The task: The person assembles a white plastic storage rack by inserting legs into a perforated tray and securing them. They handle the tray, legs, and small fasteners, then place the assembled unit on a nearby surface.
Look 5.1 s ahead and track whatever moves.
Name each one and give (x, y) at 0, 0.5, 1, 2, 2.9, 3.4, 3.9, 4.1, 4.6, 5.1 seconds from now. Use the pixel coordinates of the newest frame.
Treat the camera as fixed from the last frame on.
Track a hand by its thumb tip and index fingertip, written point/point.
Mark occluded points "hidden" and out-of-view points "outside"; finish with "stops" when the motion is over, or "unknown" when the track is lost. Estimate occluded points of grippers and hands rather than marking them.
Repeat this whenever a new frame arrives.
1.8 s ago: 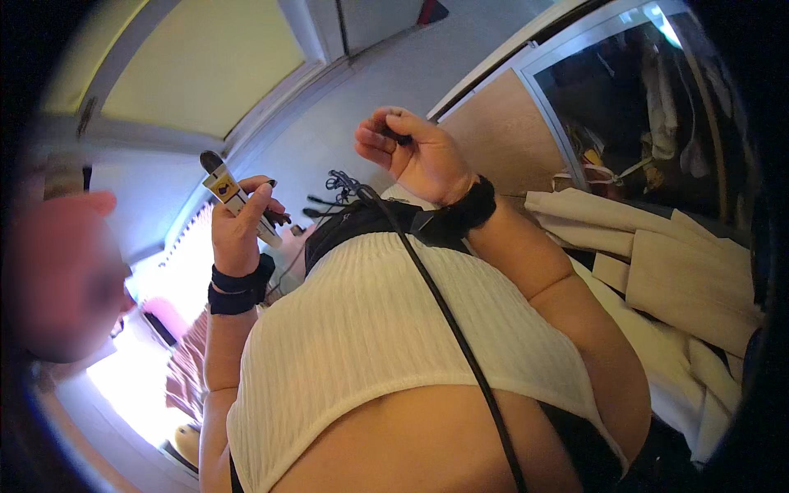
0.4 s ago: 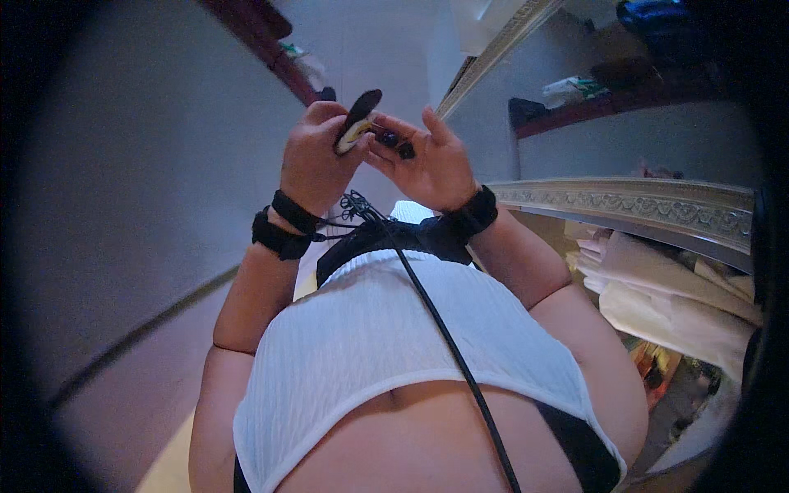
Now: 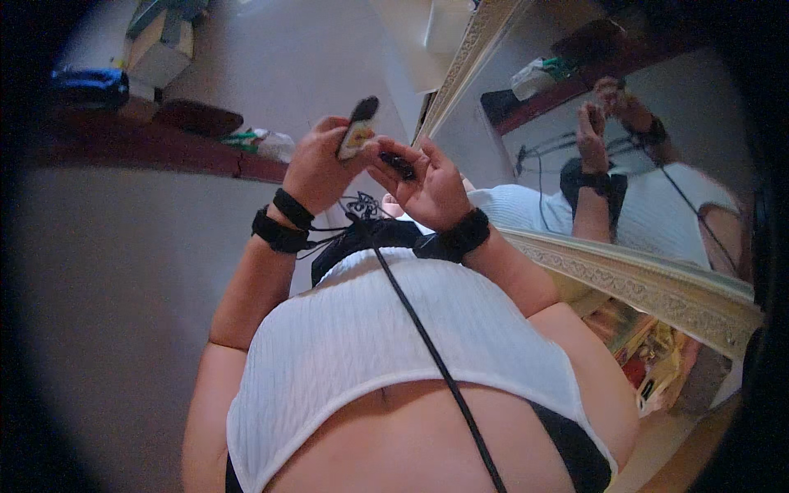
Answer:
yellow-white tube and dark massage comb: (356, 131) (293, 19) (295, 53) (306, 66) (430, 266) (515, 447) (566, 446) (583, 442) (593, 439) (643, 401)
small black clip: (397, 164) (433, 130) hidden hidden hidden hidden hidden hidden hidden hidden
left hand: (373, 150)/(364, 144) (316, 25)/(315, 31) (309, 60)/(309, 67) (316, 76)/(315, 80) (414, 274)/(414, 265) (504, 455)/(506, 456) (564, 452)/(561, 454) (579, 448)/(577, 450) (589, 439)/(589, 437) (641, 403)/(641, 400)
right hand: (429, 135)/(384, 141) (438, 122)/(429, 116) (425, 79)/(429, 82) (432, 81)/(448, 69) (428, 327)/(435, 315) (474, 462)/(472, 454) (476, 472)/(473, 466) (436, 459)/(431, 459) (566, 456)/(568, 450) (646, 412)/(645, 408)

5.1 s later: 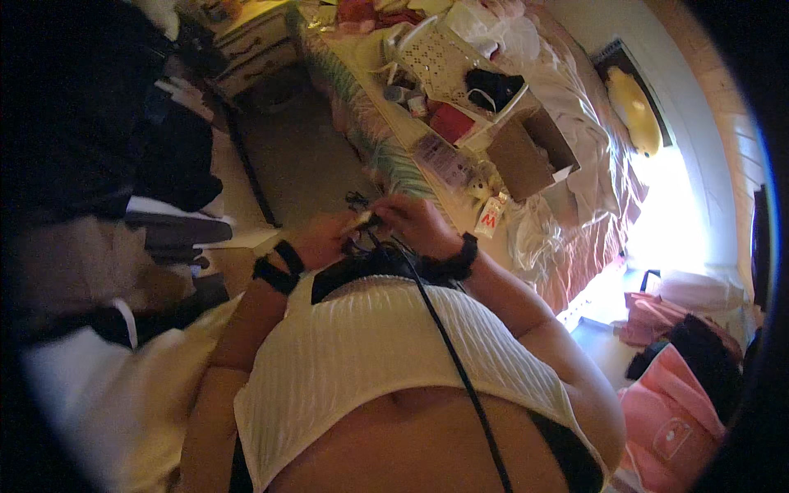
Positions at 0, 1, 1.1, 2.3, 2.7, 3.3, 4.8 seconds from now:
yellow-white tube and dark massage comb: (359, 223) (292, 80) (299, 74) (333, 42) (255, 36) outside (344, 23)
pink and white jar with grey lid: (397, 94) (392, 98) (392, 98) (337, 23) (281, 20) outside outside
second pink jar with grey lid: hidden hidden hidden (355, 64) outside (408, 2) (364, 15)
left hand: (357, 240)/(359, 227) (300, 83)/(289, 92) (305, 78)/(296, 88) (334, 53)/(342, 42) (276, 35)/(270, 38) outside (334, 31)/(353, 19)
right hand: (379, 212)/(372, 212) (392, 115)/(405, 107) (393, 116)/(405, 108) (352, 70)/(350, 68) outside outside (353, 15)/(372, 11)

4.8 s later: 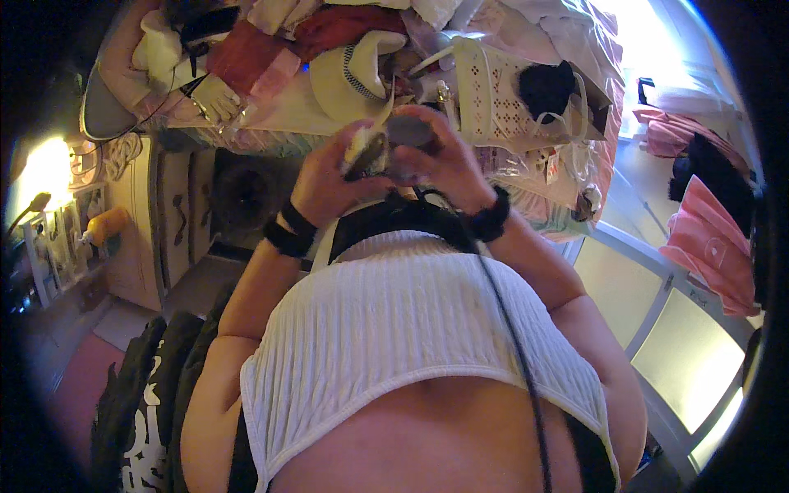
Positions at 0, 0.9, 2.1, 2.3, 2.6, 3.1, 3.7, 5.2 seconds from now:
yellow-white tube and dark massage comb: (365, 150) (281, 176) (276, 194) (270, 165) (274, 133) hidden hidden (252, 298)
pink and white jar with grey lid: (367, 155) (313, 188) (320, 191) (329, 171) hidden hidden hidden (271, 296)
glass pump bottle with gold collar: hidden hidden (416, 78) (351, 142) (330, 183) (334, 185) (329, 179) (235, 201)
left hand: (376, 181)/(359, 127) (312, 185)/(295, 167) (315, 186)/(290, 174) (317, 164)/(291, 154) (299, 162)/(266, 157) (315, 159)/(291, 147) (311, 158)/(293, 149) (262, 290)/(246, 292)
right hand: (400, 152)/(403, 110) (452, 138)/(459, 127) (418, 131)/(419, 88) (374, 172)/(349, 109) (355, 204)/(310, 169) (352, 200)/(293, 167) (348, 199)/(298, 172) (250, 207)/(240, 201)

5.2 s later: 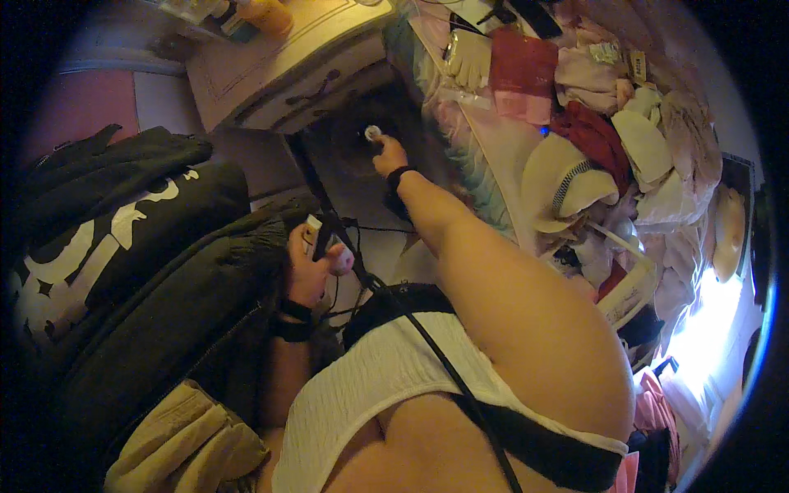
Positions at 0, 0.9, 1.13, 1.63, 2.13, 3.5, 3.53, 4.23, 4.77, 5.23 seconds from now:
yellow-white tube and dark massage comb: (318, 237) (494, 224) (520, 236) (594, 283) (588, 264) (565, 233) (566, 233) (561, 252) (541, 256) (537, 243)
pink and white jar with grey lid: (337, 255) (489, 256) (513, 271) (578, 312) (573, 293) (550, 269) (551, 269) (545, 282) (529, 287) (528, 275)
black cloth: (641, 327) (641, 327) (641, 327) (642, 328) (651, 388) (637, 440) (634, 438) (605, 417) stops
white ribbon strip: hidden hidden hidden hidden hidden hidden hidden (597, 322) (593, 312) (644, 351)
left hand: (338, 243)/(316, 224) (497, 254)/(487, 214) (525, 268)/(523, 232) (588, 314)/(585, 285) (584, 295)/(582, 264) (564, 266)/(564, 235) (564, 265)/(564, 236) (557, 285)/(553, 252) (541, 287)/(537, 255) (538, 275)/(536, 240)
right hand: (378, 155)/(376, 141) (563, 310)/(568, 299) (575, 336)/(576, 329) (626, 322)/(637, 319) (649, 390)/(655, 386) (656, 456)/(654, 447) (654, 454)/(652, 446) (621, 376)/(625, 372) (597, 321)/(602, 320) (652, 348)/(648, 338)

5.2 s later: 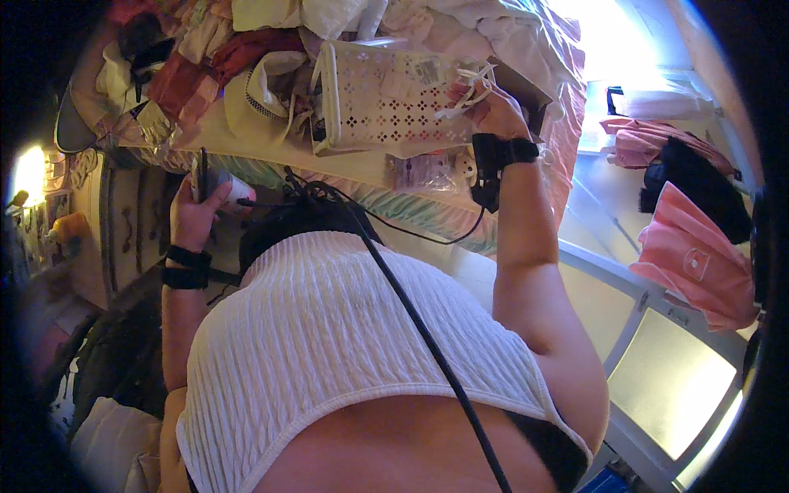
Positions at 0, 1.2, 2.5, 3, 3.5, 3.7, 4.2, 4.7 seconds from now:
yellow-white tube and dark massage comb: (200, 175) (203, 177) (204, 186) (207, 185) (191, 161) (217, 121) (288, 157) (257, 171)
pink and white jar with grey lid: (231, 191) (231, 190) (233, 199) (234, 198) (235, 171) (286, 164) (315, 193) (304, 200)
white ribbon strip: (470, 90) (454, 94) hidden hidden hidden hidden (424, 101) (411, 118)
pale pink sachet: (397, 78) (397, 78) (395, 82) (463, 70) (387, 101) (354, 96) (311, 110) (288, 118)
left hand: (225, 185)/(211, 170) (228, 185)/(214, 173) (227, 195)/(212, 181) (229, 193)/(214, 183) (228, 170)/(217, 151) (261, 156)/(265, 116) (317, 207)/(307, 154) (299, 212)/(288, 163)
right hand: (481, 79)/(467, 78) (477, 72)/(468, 72) (396, 97)/(398, 72) (466, 66)/(474, 63) (394, 77)/(393, 73) (366, 80)/(361, 81) (418, 65)/(415, 72) (422, 74)/(441, 72)

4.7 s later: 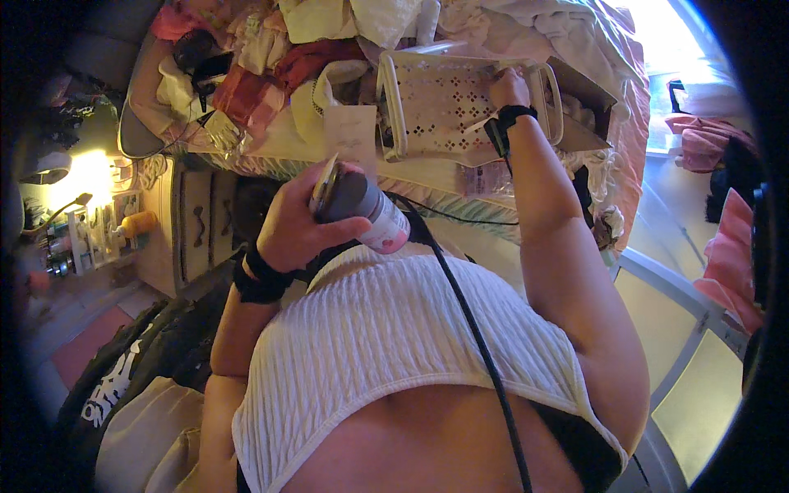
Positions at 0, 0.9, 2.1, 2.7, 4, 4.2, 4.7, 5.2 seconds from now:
yellow-white tube and dark massage comb: (324, 186) (316, 195) (335, 172) (289, 199) (128, 322) (127, 333) (135, 349) (137, 356)
pink and white jar with grey lid: (370, 213) (364, 219) (381, 207) (342, 213) (153, 285) (153, 295) (144, 312) (144, 319)
white ribbon strip: (478, 123) (484, 125) (451, 153) hidden (231, 147) (163, 168) (157, 232) (194, 231)
pale pink sachet: (350, 136) (346, 144) (353, 124) (282, 141) (117, 281) (118, 296) (122, 328) (124, 336)
white printed sachet: hidden (492, 81) (400, 104) (326, 133) (121, 263) (119, 283) (127, 307) (129, 317)
left hand: (365, 225)/(354, 178) (359, 231)/(350, 188) (375, 212)/(370, 167) (338, 223)/(323, 177) (135, 307)/(136, 295) (135, 316)/(136, 305) (137, 330)/(137, 321) (141, 335)/(137, 328)
right hand: (485, 78)/(504, 75) (496, 89)/(503, 73) (425, 110)/(429, 126) (341, 146)/(349, 164) (207, 133)/(209, 136) (165, 163)/(154, 166) (148, 231)/(150, 231) (184, 232)/(184, 234)

